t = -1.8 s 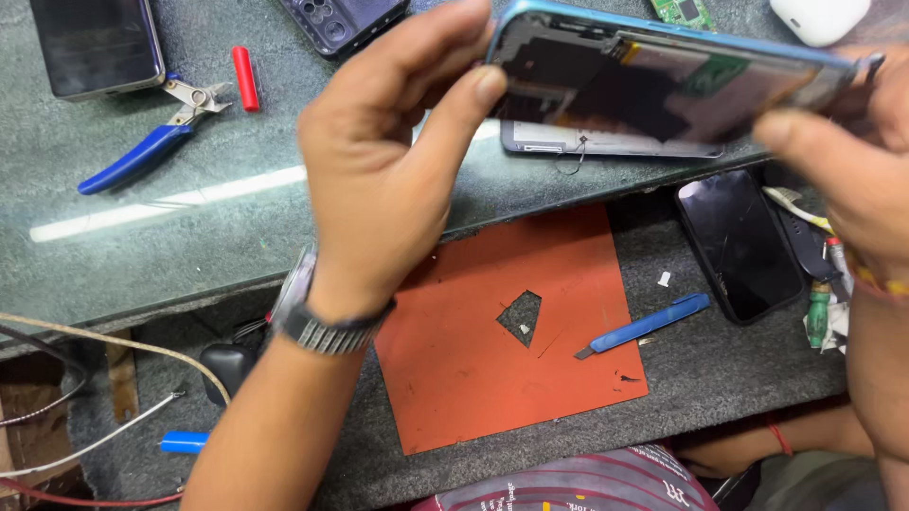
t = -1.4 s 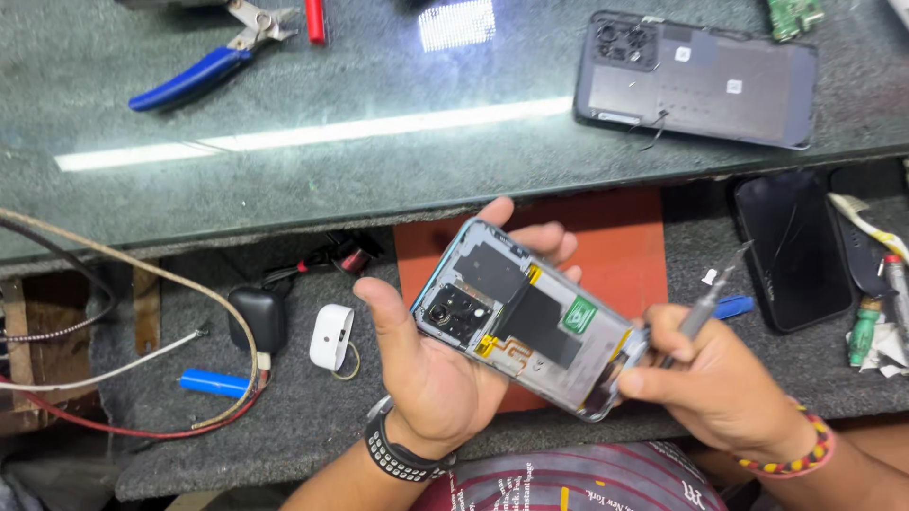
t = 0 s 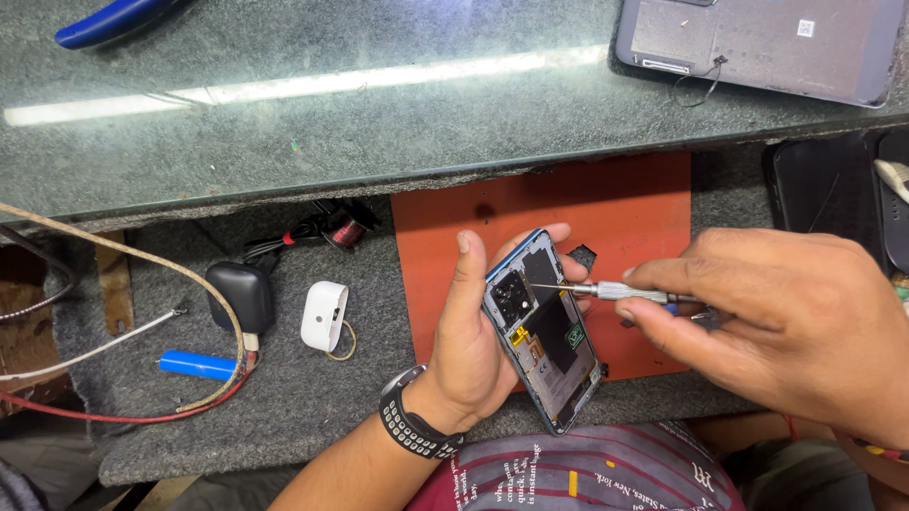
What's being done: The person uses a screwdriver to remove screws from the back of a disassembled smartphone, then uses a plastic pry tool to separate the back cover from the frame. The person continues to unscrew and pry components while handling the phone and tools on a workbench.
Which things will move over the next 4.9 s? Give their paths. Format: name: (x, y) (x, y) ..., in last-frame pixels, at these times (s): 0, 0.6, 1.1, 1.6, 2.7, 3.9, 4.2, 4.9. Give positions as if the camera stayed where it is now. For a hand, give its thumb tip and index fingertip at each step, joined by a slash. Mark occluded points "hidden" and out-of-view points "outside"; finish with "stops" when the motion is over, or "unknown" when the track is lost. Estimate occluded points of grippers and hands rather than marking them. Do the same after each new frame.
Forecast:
silver precision screwdriver: (619, 291) (622, 312) (621, 315) (611, 314) (607, 310) (673, 221) (653, 230) (631, 232)
left hand: (455, 233)/(565, 229) (456, 234)/(567, 229) (454, 238)/(564, 230) (458, 245)/(552, 226) (461, 240)/(559, 227) (466, 234)/(571, 230) (475, 234)/(594, 235) (483, 241)/(600, 246)
right hand: (639, 317)/(640, 283) (636, 339)/(638, 306) (632, 343)/(631, 308) (631, 354)/(631, 312) (662, 359)/(616, 312) (698, 249)/(684, 201) (617, 257)/(615, 213) (606, 264)/(588, 260)

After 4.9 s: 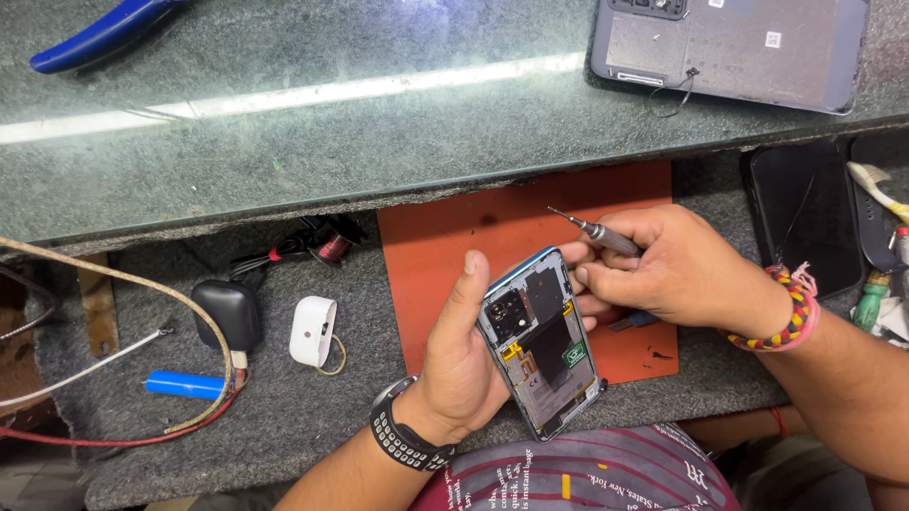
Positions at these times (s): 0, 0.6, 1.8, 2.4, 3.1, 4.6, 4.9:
blue smartphone with exposed back: (540, 342) (466, 323) (448, 346) (501, 342) (506, 316) (522, 326) (523, 326)
silver precision screwdriver: (611, 238) (637, 217) (573, 304) (795, 91) (597, 275) (616, 286) (616, 283)
left hand: (465, 252)/(580, 254) (379, 223)/(485, 229) (361, 245)/(469, 256) (444, 213)/(545, 257) (449, 211)/(544, 235) (451, 226)/(542, 227) (455, 226)/(545, 227)
right hand: (587, 271)/(571, 267) (605, 238)/(608, 218) (581, 314)/(556, 282) (737, 91)/(737, 84) (612, 296)/(609, 268) (620, 327)/(610, 265) (643, 307)/(628, 280)

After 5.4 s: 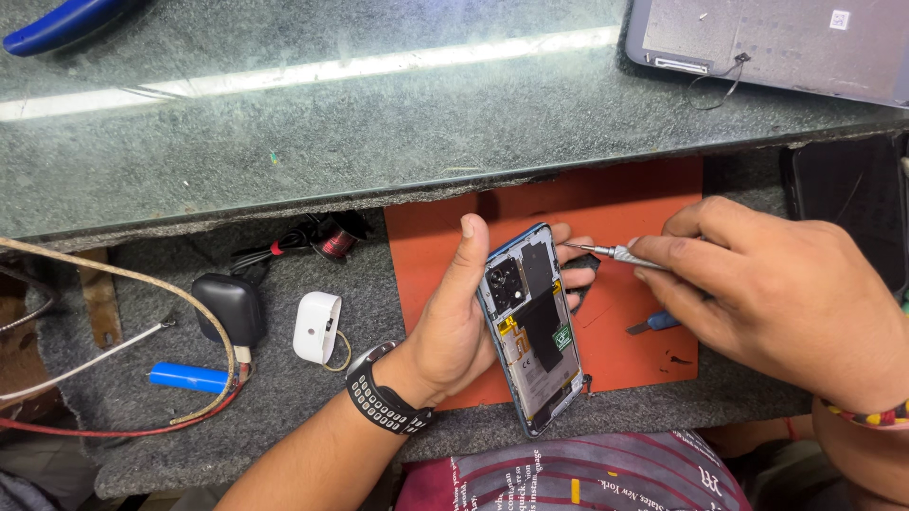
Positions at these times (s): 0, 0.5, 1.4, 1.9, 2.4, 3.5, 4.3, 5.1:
blue smartphone with exposed back: (531, 329) (496, 322) (372, 332) (433, 321) (469, 329) (478, 338) (472, 330) (472, 340)
silver precision screwdriver: (635, 257) (659, 218) (804, 265) (735, 287) (533, 305) (555, 270) (594, 250) (601, 243)
left hand: (461, 215)/(569, 228) (434, 204)/(527, 221) (287, 236)/(386, 231) (339, 218)/(457, 217) (374, 240)/(474, 216) (396, 239)/(500, 212) (382, 227)/(503, 217) (351, 214)/(492, 238)
right hand: (653, 280)/(645, 248) (668, 230)/(648, 193) (711, 188)/(709, 195) (629, 245)/(628, 218) (534, 335)/(527, 300) (554, 295)/(550, 261) (582, 268)/(586, 236) (593, 267)/(597, 225)

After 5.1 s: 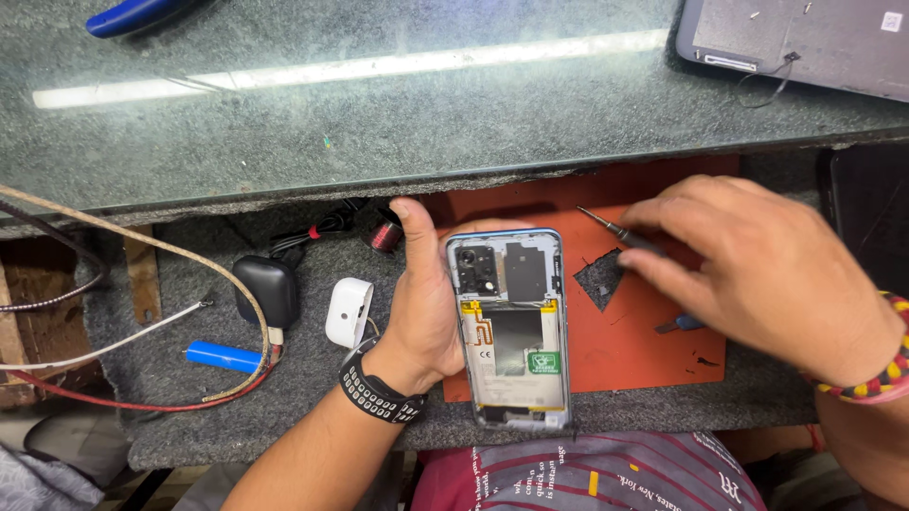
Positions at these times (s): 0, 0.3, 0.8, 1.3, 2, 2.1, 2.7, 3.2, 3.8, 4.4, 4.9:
blue smartphone with exposed back: (508, 329) (515, 376) (523, 387) (524, 389) (519, 390) (517, 390) (514, 393) (516, 396) (522, 402) (529, 372) (535, 360)
silver precision screwdriver: (636, 241) (596, 271) (603, 336) stops
left hand: (396, 200)/(531, 230) (458, 213)/(554, 268) (499, 233)/(565, 274) (553, 288)/(564, 285) (543, 283)/(556, 293) (541, 283)/(555, 293) (557, 296)/(558, 303) (564, 303)/(562, 306) (575, 314)/(566, 307) (551, 275)/(538, 274) (555, 276)/(538, 274)
right hand: (634, 262)/(639, 220) (596, 322)/(642, 316) (617, 335)/(656, 357) (602, 321)/(657, 354) (613, 335)/(655, 361) (612, 335)/(658, 360) (616, 385)/(635, 368) (621, 385)/(635, 368) (640, 385)/(642, 364) (616, 293)/(605, 270) (607, 278)/(587, 266)

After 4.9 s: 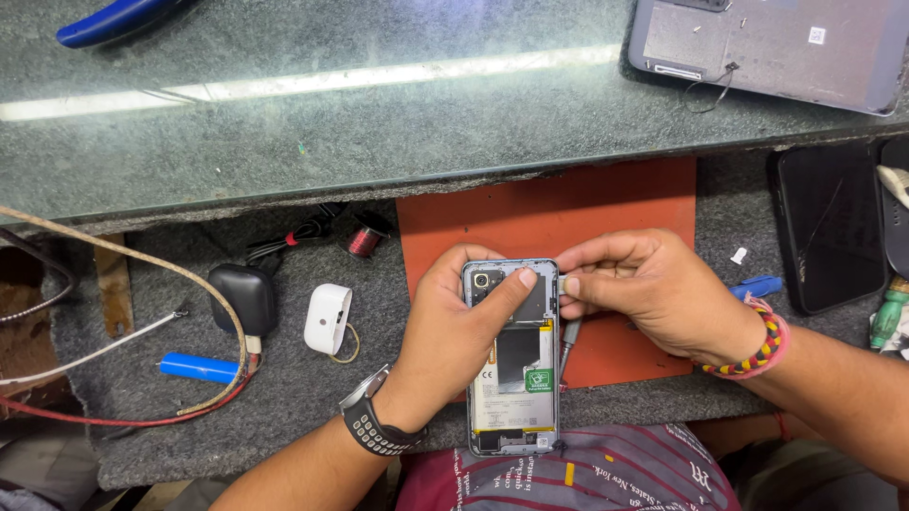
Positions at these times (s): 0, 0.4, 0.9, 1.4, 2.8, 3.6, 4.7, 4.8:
blue smartphone with exposed back: (511, 358) (511, 358) (491, 347) (474, 336) (490, 354) (519, 308) (547, 357) (548, 325)
SIM card tray: (564, 285) (568, 282) (580, 274) hidden (757, 38) (823, 51) stops
small SIM card: hidden hidden (542, 270) (541, 272) hidden (750, 51) stops
left hand: (528, 276)/(512, 276) (524, 275)/(510, 274) (504, 263)/(491, 260) (478, 250)/(468, 245) (498, 263)/(494, 259) (463, 254)/(473, 242) (566, 306)/(599, 306) (552, 301)/(584, 292)
right hand: (579, 279)/(560, 268) (584, 276)/(557, 267) (599, 263)/(580, 257) (569, 288)/(567, 269) (793, 29)/(785, 30) (567, 352)/(545, 320) (626, 329)/(594, 300) (605, 319)/(610, 297)

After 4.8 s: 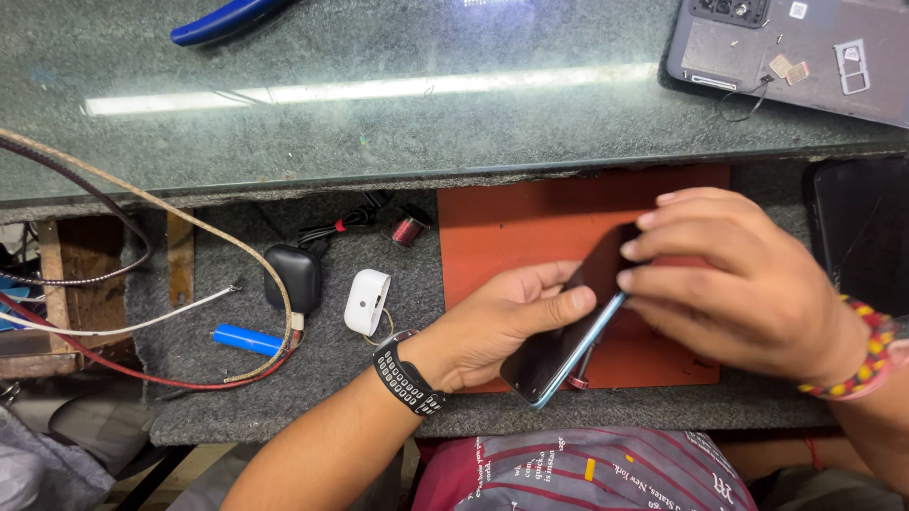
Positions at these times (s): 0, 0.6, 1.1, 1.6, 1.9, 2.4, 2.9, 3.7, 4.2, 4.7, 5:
blue smartphone with exposed back: (575, 315) (580, 297) (575, 292) (571, 291) (574, 294) (585, 321) (589, 329) (579, 325) (569, 305) (545, 360) (551, 367)
left hand: (580, 292)/(610, 290) (583, 287)/(599, 248) (577, 282)/(588, 240) (576, 283)/(583, 237) (577, 290)/(582, 237) (593, 319)/(609, 264) (602, 360)/(610, 281) (597, 337)/(608, 311) (569, 306)/(593, 302) (574, 301)/(619, 367) (567, 315)/(623, 367)
right hand: (631, 311)/(637, 286) (621, 432)/(637, 414) (616, 427)/(639, 416) (614, 426)/(625, 414) (583, 393)/(622, 401) (621, 332)/(642, 331) (639, 305)/(680, 292) (625, 290)/(697, 258) (613, 268)/(689, 220) (618, 283)/(603, 242) (678, 226)/(651, 225)

